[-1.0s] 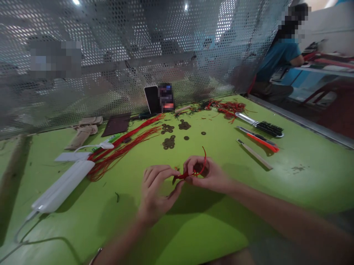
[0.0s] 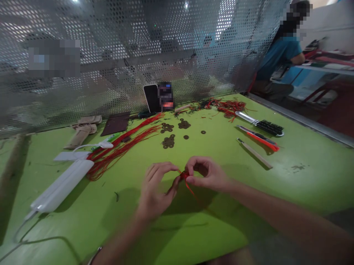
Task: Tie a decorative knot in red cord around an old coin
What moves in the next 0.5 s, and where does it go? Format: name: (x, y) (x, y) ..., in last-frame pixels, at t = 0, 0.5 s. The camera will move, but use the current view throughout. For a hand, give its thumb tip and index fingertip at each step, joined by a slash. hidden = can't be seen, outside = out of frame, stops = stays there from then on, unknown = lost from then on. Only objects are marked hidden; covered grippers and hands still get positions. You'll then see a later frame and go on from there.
left hand: (177, 178)/(178, 169) (179, 182)/(184, 176)

